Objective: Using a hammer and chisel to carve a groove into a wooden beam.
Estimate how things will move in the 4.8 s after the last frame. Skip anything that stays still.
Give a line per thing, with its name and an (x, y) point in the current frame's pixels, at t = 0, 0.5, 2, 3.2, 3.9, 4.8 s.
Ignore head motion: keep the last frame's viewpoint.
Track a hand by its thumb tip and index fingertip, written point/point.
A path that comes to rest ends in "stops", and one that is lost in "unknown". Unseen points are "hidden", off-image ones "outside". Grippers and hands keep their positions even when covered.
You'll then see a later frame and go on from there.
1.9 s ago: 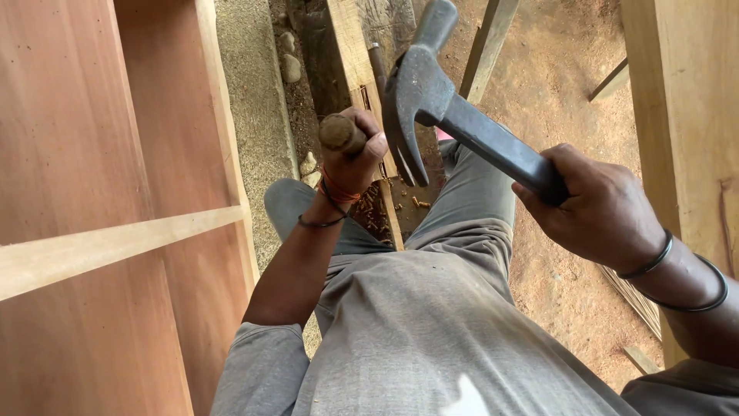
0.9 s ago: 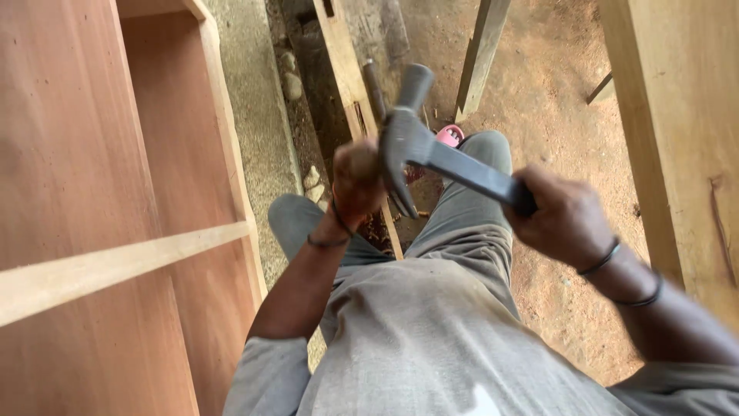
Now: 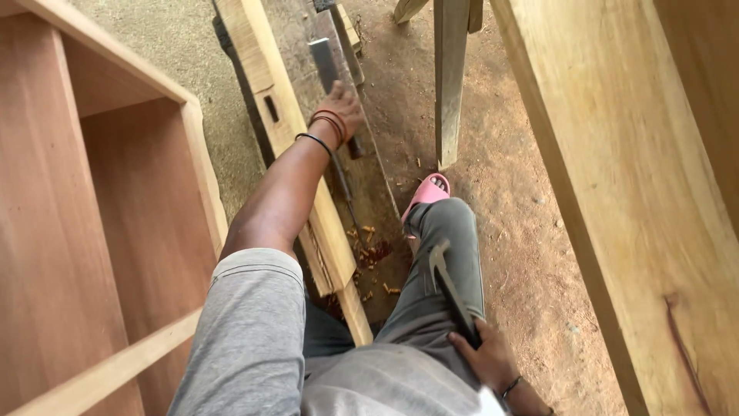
claw hammer: (454, 300) (452, 310) (475, 291) (472, 324) stops
wide chisel with wooden handle: (334, 95) (312, 86) hidden hidden hidden hidden
narrow chisel with metal-capped handle: (344, 191) (344, 191) (343, 168) (380, 361) (375, 356) (372, 372)
left hand: (341, 135)/(349, 125) (312, 126)/(331, 100) (349, 126)/(314, 88) (398, 400)/(400, 386) (389, 404)/(389, 388) outside/(391, 402)
right hand: (452, 336)/(465, 327) (450, 350)/(463, 348) (460, 332)/(474, 323) (467, 349)/(483, 351) (463, 345)/(479, 346) (464, 344)/(477, 344)

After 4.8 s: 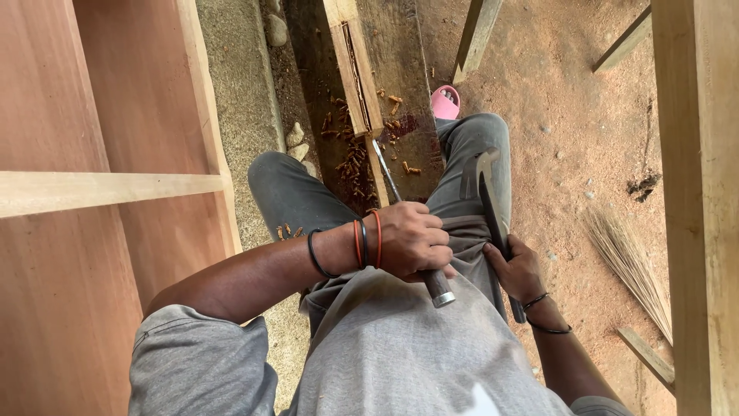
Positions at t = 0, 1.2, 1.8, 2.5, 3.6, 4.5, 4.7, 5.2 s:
claw hammer: (492, 224) (494, 222) (495, 223) (496, 223) (496, 302) (472, 284) (461, 264) (460, 259)
narrow chisel with metal-capped handle: (411, 225) (403, 219) (403, 216) (402, 215) (394, 213) (382, 211) (383, 201) (381, 191)
left hand: (450, 277)/(428, 257) (442, 270)/(422, 255) (440, 264)/(421, 249) (441, 263)/(423, 248) (424, 256)/(417, 247) (412, 250)/(397, 238) (412, 243)/(397, 232) (410, 234)/(396, 224)
right hand: (485, 245)/(496, 249) (487, 245)/(497, 249) (486, 244)/(497, 248) (486, 244)/(497, 248) (485, 257)/(501, 263) (467, 252)/(492, 263) (462, 243)/(487, 255) (461, 235)/(483, 246)

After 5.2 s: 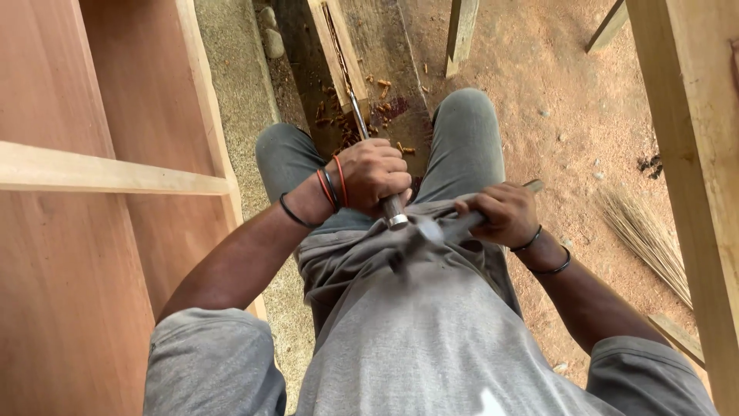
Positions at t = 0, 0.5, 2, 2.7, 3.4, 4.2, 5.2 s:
claw hammer: (458, 224) (444, 208) (439, 188) (473, 207) (471, 195) stops
narrow chisel with metal-capped handle: (373, 159) (366, 137) (363, 119) (306, 74) (304, 83) (289, 33) outside
left hand: (406, 199)/(390, 190) (394, 173)/(380, 164) (386, 145)/(375, 137) (358, 117)/(335, 74) (359, 99)/(331, 91) (312, 39)/(313, 36) outside
right hand: (457, 200)/(479, 208) (452, 193)/(476, 199) (448, 175)/(465, 179) (479, 221)/(491, 221) (477, 214)/(483, 206) (475, 215)/(482, 212) (475, 212)/(486, 213)

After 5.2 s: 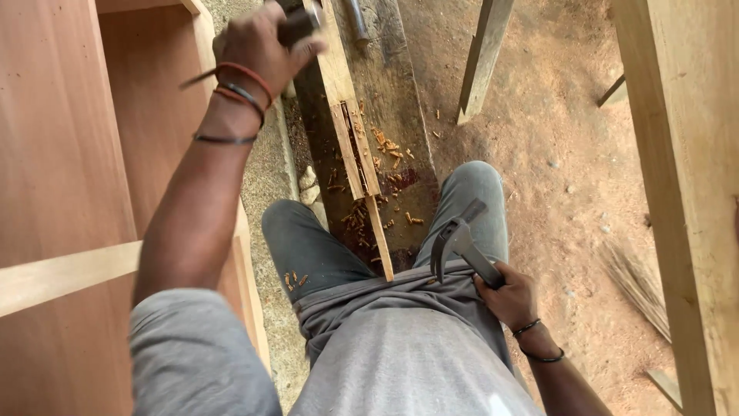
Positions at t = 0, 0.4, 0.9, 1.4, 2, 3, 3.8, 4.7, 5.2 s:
claw hammer: (472, 254) (477, 246) (475, 257) (472, 264) (471, 263) (463, 361) (444, 345) (430, 318) (440, 313)
narrow chisel with metal-capped handle: (260, 49) (380, 275) (392, 283) (390, 285) (389, 286) (378, 284) (373, 275) (366, 252) (365, 247)
left hand: (319, 36)/(293, 35) (410, 310)/(394, 307) (420, 323)/(409, 311) (419, 323)/(404, 311) (416, 326)/(402, 312) (408, 317)/(387, 305) (400, 305)/(381, 297) (391, 280)/(375, 273) (391, 276)/(374, 269)
right hand: (477, 276)/(487, 278) (478, 268)/(487, 261) (478, 280)/(488, 275) (475, 287)/(481, 274) (475, 286)/(481, 272) (451, 339)/(478, 339) (440, 329)/(468, 332) (436, 309)/(462, 319) (432, 299)/(456, 303)

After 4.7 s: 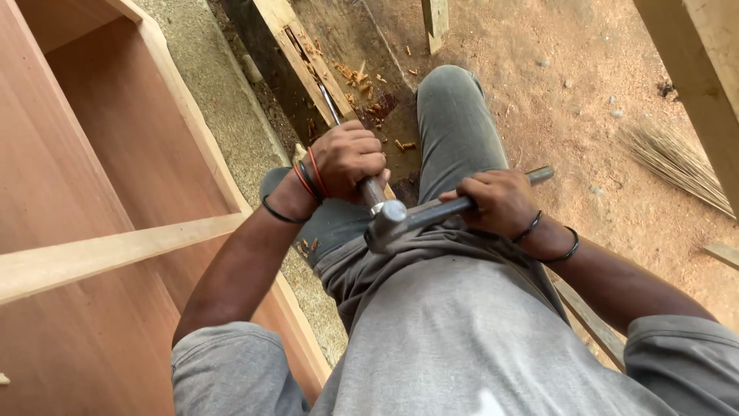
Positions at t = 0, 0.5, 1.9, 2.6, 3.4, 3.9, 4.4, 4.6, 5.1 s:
claw hammer: (441, 211) (448, 199) (441, 174) (473, 182) (467, 202) (466, 199) (444, 190) (461, 191) (453, 194)
narrow chisel with metal-capped handle: (352, 153) (348, 144) outside (360, 154) (356, 137) (356, 139) (349, 133) (349, 127) (342, 121)
left hand: (387, 175)/(368, 172) (384, 168)/(365, 164) outside (402, 175)/(373, 173) (392, 152)/(374, 148) (391, 157)/(372, 151) (386, 155)/(371, 146) (385, 152)/(370, 143) (378, 138)/(361, 129)
right hand: (445, 200)/(474, 201) (436, 186)/(462, 184) (448, 168)/(469, 168) (481, 177)/(488, 162) (453, 180)/(479, 177) (453, 179)/(476, 173) (444, 164)/(469, 167) (445, 170)/(471, 166) (437, 166)/(462, 162)

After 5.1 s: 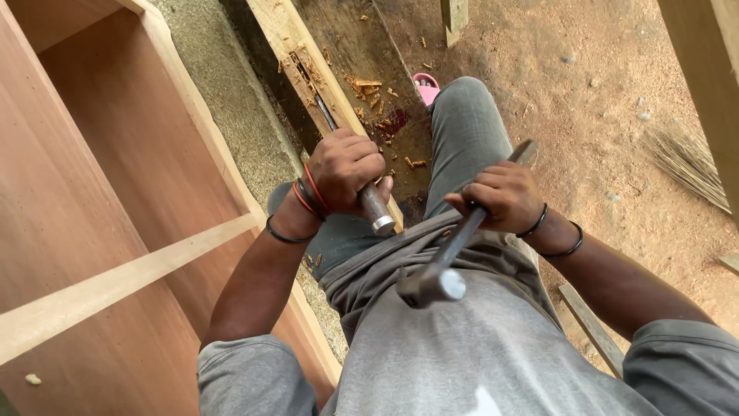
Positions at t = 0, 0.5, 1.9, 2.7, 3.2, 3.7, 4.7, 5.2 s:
claw hammer: (461, 236) (458, 224) (487, 185) (485, 175) (486, 165) (490, 162) (523, 232) (498, 257)
narrow chisel with metal-capped handle: (351, 165) (346, 158) (221, 38) (287, 201) (400, 202) (400, 225) (392, 214) (387, 209)
left hand: (387, 182)/(370, 174) (382, 175)/(365, 168) (257, 28)/outside (333, 199)/(333, 183) (437, 242)/(420, 234) (441, 266)/(420, 251) (424, 252)/(414, 241) (419, 240)/(403, 231)
right hand: (446, 206)/(472, 202) (443, 202)/(470, 197) (489, 205)/(502, 201) (485, 199)/(496, 196) (483, 189)/(495, 189) (486, 186)/(497, 180) (490, 219)/(511, 211) (481, 243)/(521, 235)

